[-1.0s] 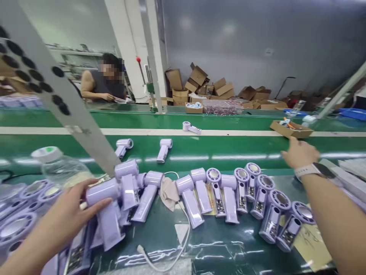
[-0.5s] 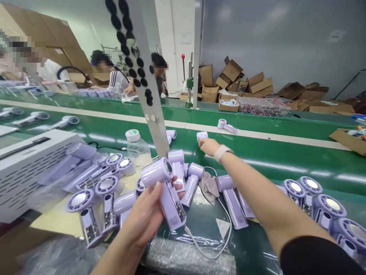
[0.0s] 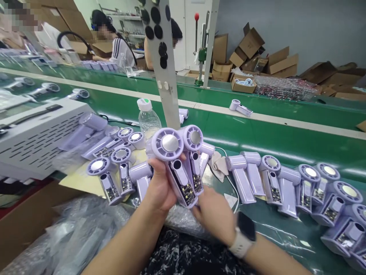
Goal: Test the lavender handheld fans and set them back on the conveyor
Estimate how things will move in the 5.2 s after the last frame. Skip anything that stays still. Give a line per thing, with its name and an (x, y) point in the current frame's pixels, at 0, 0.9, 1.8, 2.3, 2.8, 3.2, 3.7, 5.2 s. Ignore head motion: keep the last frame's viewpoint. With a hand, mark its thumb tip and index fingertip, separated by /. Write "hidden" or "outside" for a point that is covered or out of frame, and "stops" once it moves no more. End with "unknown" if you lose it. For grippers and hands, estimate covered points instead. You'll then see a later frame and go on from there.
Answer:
lavender handheld fan: (174, 162) (194, 170) (183, 173) (202, 169) (216, 174) (220, 174) (218, 173) (222, 181)
lavender handheld fan: (194, 155) (212, 156) (205, 158) (244, 172) (254, 179) (253, 179) (254, 182) (252, 191)
white charging cable: (236, 200) (229, 191) (230, 209) (232, 223) stops
left hand: (151, 156)/(184, 161) (175, 165)/(205, 172) (169, 173)/(198, 174) (205, 164)/(213, 161) (229, 196)/(224, 177) (235, 197)/(223, 178) (231, 192)/(222, 178) (224, 183)/(221, 169)
right hand: (197, 199)/(196, 197) (218, 208)/(215, 223) (225, 192)/(218, 191) (227, 199)/(234, 171) (250, 197)/(242, 181) (251, 193)/(241, 184) (253, 197)/(241, 189) (266, 184)/(246, 182)

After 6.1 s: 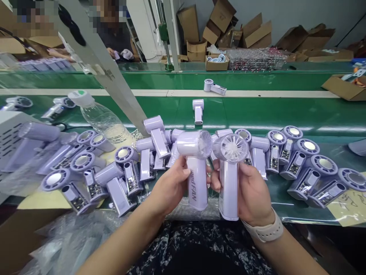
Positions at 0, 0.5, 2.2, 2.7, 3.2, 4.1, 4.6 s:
lavender handheld fan: (196, 164) (206, 165) (213, 174) (323, 162) outside hidden hidden
lavender handheld fan: (231, 168) (239, 166) (245, 168) (365, 158) outside hidden hidden
lavender handheld fan: (156, 134) (156, 134) (156, 134) (154, 124) (139, 116) (122, 158) (133, 158)
lavender handheld fan: (198, 110) (198, 110) (198, 110) (198, 110) (198, 110) (143, 142) (160, 140)
white charging cable: (189, 203) (189, 203) (189, 203) (189, 203) (189, 203) (206, 175) (194, 176)
left hand: (194, 165)/(200, 160) (203, 177)/(200, 159) (224, 182)/(194, 138) (168, 143)/(174, 150) (133, 121)/(130, 108) (74, 164)/(133, 152) (97, 158)/(153, 158)
right hand: (237, 158)/(225, 166) (243, 156)/(235, 146) (212, 223)/(221, 134) unknown

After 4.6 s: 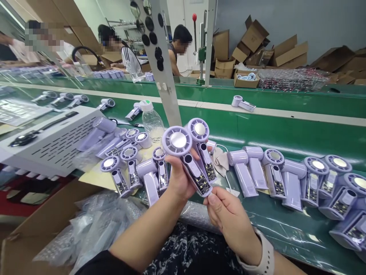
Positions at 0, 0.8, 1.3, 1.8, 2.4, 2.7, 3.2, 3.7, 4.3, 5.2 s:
lavender handheld fan: (185, 158) (175, 163) (182, 167) (188, 172) (205, 163) (205, 164) (206, 163) (209, 165) (210, 166) (222, 174)
lavender handheld fan: (202, 147) (197, 150) (194, 152) (220, 168) (242, 168) (242, 169) (243, 176) (247, 173) (243, 173) (253, 184)
white charging cable: (229, 186) (227, 184) (222, 212) (222, 212) (222, 212) (222, 212) (222, 212) (222, 212) (222, 212) hidden
left hand: (169, 153)/(198, 161) (152, 162)/(190, 168) (181, 165)/(195, 155) (196, 171)/(199, 158) (218, 183)/(213, 166) (217, 185)/(213, 166) (214, 175)/(213, 165) (218, 178)/(218, 164) (223, 175)/(210, 161) (235, 187)/(235, 176)
right hand: (208, 189)/(204, 205) (210, 186)/(210, 206) (218, 178)/(208, 170) (225, 190)/(219, 167) (237, 182)/(233, 173) (241, 184)/(234, 177) (246, 181)/(236, 177) (257, 179)/(242, 175) (258, 175)/(242, 178) (270, 177)/(255, 185)

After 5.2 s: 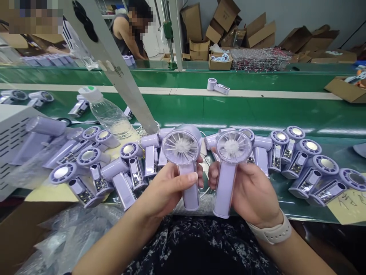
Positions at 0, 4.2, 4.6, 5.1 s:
lavender handheld fan: (71, 183) hidden outside (212, 137)
lavender handheld fan: (93, 168) hidden (14, 164) (213, 167)
right hand: (235, 157)/(222, 167) (179, 157)/(176, 147) (182, 169)/(180, 159) (204, 162)/(204, 146)

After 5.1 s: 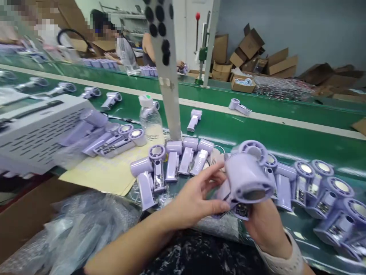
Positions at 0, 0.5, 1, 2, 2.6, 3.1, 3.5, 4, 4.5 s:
lavender handheld fan: (249, 157) (202, 175) (188, 154) (202, 153) (198, 157) (206, 152) (253, 170) (248, 173) (248, 178)
lavender handheld fan: (246, 186) (180, 174) (174, 165) (184, 163) (178, 173) (200, 183) (199, 168) (214, 169) (207, 168)
white charging cable: (214, 215) (215, 213) (230, 188) (227, 187) (227, 189) (226, 202) (225, 215) stops
left hand: (233, 206)/(226, 167) (174, 171)/(186, 178) (157, 159)/(182, 167) (165, 159)/(195, 168) (153, 176)/(193, 178) (198, 198)/(198, 167) (215, 192)/(213, 166) (224, 192)/(219, 174) (217, 180)/(214, 169)
right hand: (237, 179)/(233, 163) (207, 180)/(207, 198) (198, 199)/(197, 205) (205, 200)/(203, 216) (210, 189)/(209, 208) (215, 188)/(207, 167) (248, 184)/(239, 175) (243, 185)/(236, 179) (243, 185)/(235, 183)

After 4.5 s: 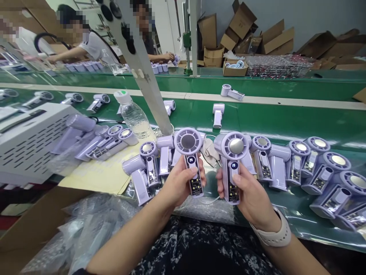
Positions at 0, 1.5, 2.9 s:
lavender handheld fan: (233, 163) (235, 164) (251, 175)
lavender handheld fan: (190, 159) (198, 162) (212, 169)
left hand: (200, 169)/(199, 159) (204, 161)/(202, 163) (214, 175)/(216, 160)
right hand: (229, 171)/(222, 170) (233, 169)/(225, 169) (261, 168)/(247, 162)

